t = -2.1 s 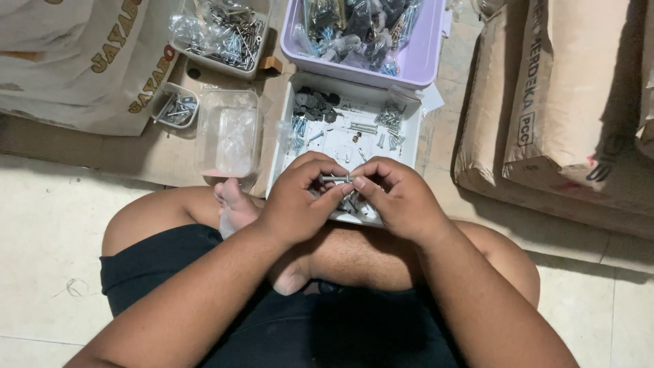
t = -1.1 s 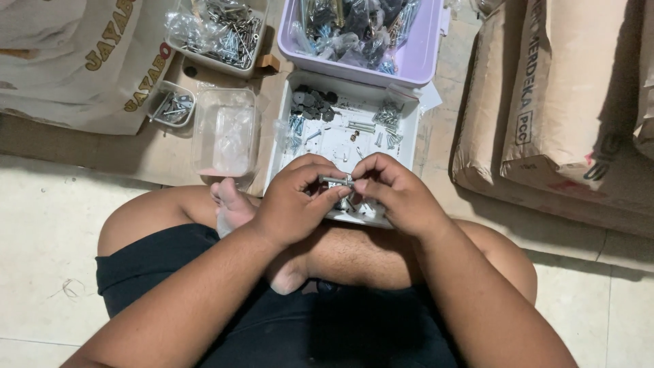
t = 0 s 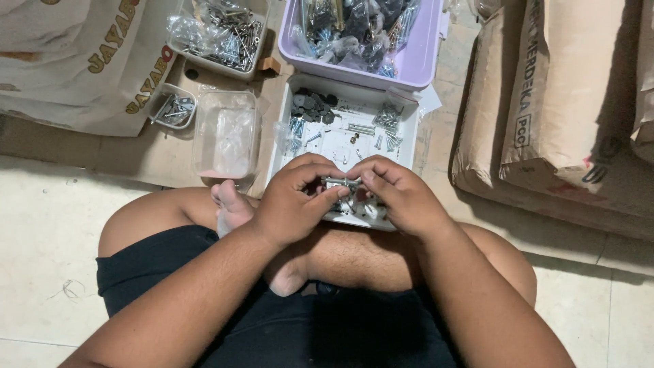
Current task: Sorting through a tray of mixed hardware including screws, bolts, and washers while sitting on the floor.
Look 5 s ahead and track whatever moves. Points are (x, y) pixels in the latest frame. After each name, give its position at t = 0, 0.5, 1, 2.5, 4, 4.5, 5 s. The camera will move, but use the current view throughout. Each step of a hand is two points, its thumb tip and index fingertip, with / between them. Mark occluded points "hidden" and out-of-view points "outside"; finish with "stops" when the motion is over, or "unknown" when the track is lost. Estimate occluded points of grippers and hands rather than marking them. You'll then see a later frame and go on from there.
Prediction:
right hand: (367, 176)/(350, 185) (361, 201)/(372, 172) (363, 187)/(362, 176) (362, 180)/(348, 177) (357, 203)/(370, 179) (356, 186)/(347, 188) (351, 194)/(350, 186)

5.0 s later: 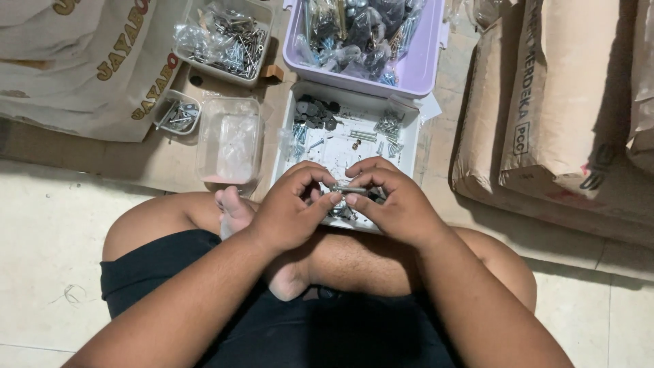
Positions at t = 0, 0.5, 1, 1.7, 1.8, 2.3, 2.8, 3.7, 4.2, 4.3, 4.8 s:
long silver bolt: (350, 189) (343, 190) (340, 190) (340, 190) (338, 185) (336, 108) (345, 123) (362, 150) stops
left hand: (334, 195)/(332, 185) (333, 194)/(331, 188) (332, 194)/(329, 187) (332, 191)/(328, 185) (331, 186)/(327, 179) (334, 154)/(330, 120) (342, 163)/(334, 124) (353, 171)/(334, 135) (329, 174)/(328, 162) (329, 184)/(325, 176) (324, 195)/(318, 193)
right hand: (350, 199)/(350, 191) (356, 190)/(348, 195) (349, 196)/(339, 198) (351, 198)/(349, 193) (352, 194)/(350, 189) (349, 119)/(351, 113) (352, 130)/(356, 128) (399, 130)/(401, 124) (401, 194)/(398, 184) (402, 200)/(397, 188) (372, 219)/(371, 210)

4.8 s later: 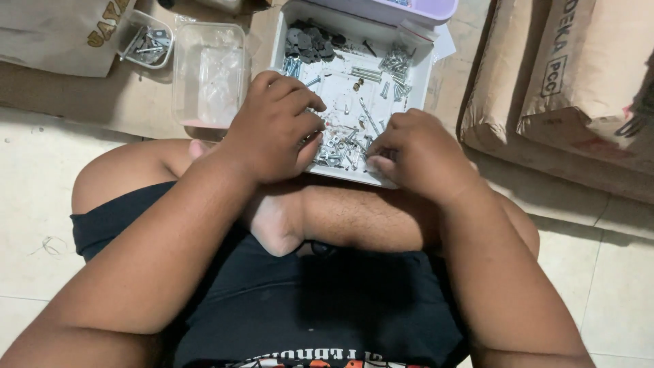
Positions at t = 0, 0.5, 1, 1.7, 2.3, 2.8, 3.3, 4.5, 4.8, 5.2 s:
left hand: (323, 130)/(316, 128) (318, 125)/(313, 126) (320, 124)/(316, 127) (356, 139)/(356, 92) (370, 125)/(362, 76) (385, 121)/(373, 77) (391, 125)/(380, 76) (311, 125)/(315, 111) (304, 119)/(312, 111) (299, 115)/(307, 108)
right hand: (375, 159)/(374, 149) (366, 166)/(366, 158) (356, 165)/(360, 160) (387, 88)/(393, 89) (385, 72)/(391, 66) (395, 109)/(401, 100) (399, 112)/(397, 105) (386, 159)/(377, 140) (372, 160)/(359, 137) (367, 162)/(362, 147)

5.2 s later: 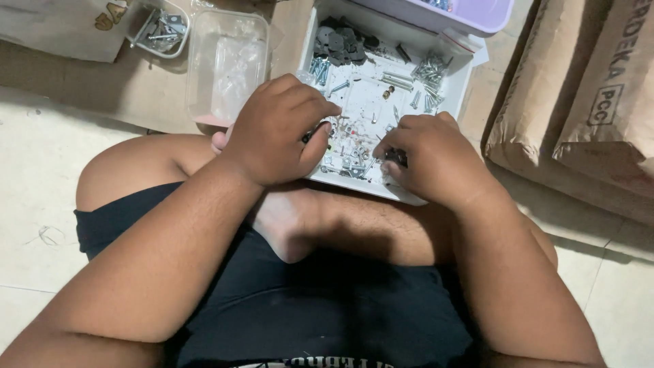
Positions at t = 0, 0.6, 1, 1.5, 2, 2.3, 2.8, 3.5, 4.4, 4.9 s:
small silver screw with fitting: hidden hidden hidden hidden hidden (365, 170) (361, 147) (363, 137) (357, 144) (355, 145)
left hand: (328, 118)/(336, 110) (328, 119)/(336, 116) (330, 121)/(336, 118) (331, 121)/(335, 118) (321, 117)/(334, 110) (308, 113)/(324, 95) (363, 156)/(368, 146) (357, 139)/(366, 126) (354, 145)/(365, 134) (356, 146)/(366, 135)
right hand: (389, 168)/(384, 151) (382, 179)/(375, 153) (379, 173)/(375, 158) (388, 165)/(388, 151) (367, 177)/(368, 161) (370, 176)/(370, 165) (370, 155)/(366, 145) (377, 148)/(373, 133) (365, 149)/(366, 144) (363, 149)/(364, 142)

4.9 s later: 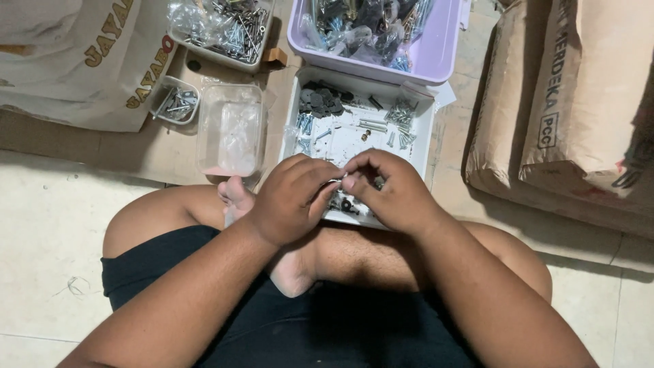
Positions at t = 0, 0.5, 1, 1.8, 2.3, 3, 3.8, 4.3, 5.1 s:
right hand: (346, 182)/(348, 176) (359, 165)/(354, 194) (347, 187)/(349, 183) (355, 170)/(347, 191) (352, 172)/(346, 178) (347, 179)/(343, 179) (352, 183)/(348, 194) (352, 176)/(345, 187) (348, 178)/(345, 179)

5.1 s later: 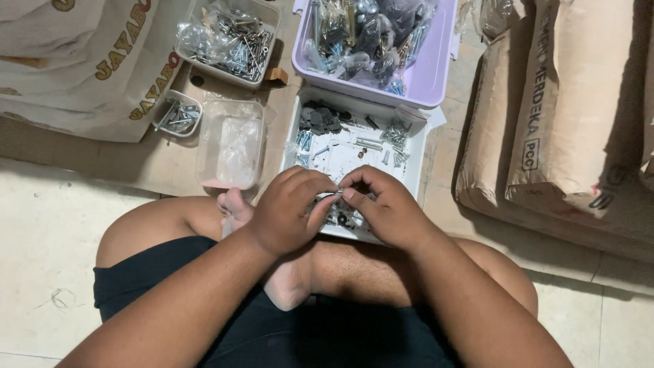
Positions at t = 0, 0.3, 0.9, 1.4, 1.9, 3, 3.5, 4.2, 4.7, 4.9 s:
small silver screw with fitting: (333, 193) (335, 196) (331, 194) (330, 197) (334, 198) (343, 207) (339, 196) (335, 196) stops
left hand: (334, 196)/(336, 186) (335, 197)/(336, 188) (332, 196)/(333, 188) (333, 199)/(335, 191) (337, 200)/(339, 189) (342, 204)/(337, 196) (340, 198)/(330, 193) (336, 195)/(324, 194) stops
right hand: (347, 191)/(343, 191) (347, 185)/(343, 194) (349, 186)/(344, 209) (343, 184)/(338, 194) (345, 197)/(343, 206) (352, 205)/(352, 187) (348, 194)/(340, 188) (347, 193)/(338, 187) (343, 214)/(346, 182) (341, 205)/(340, 193)

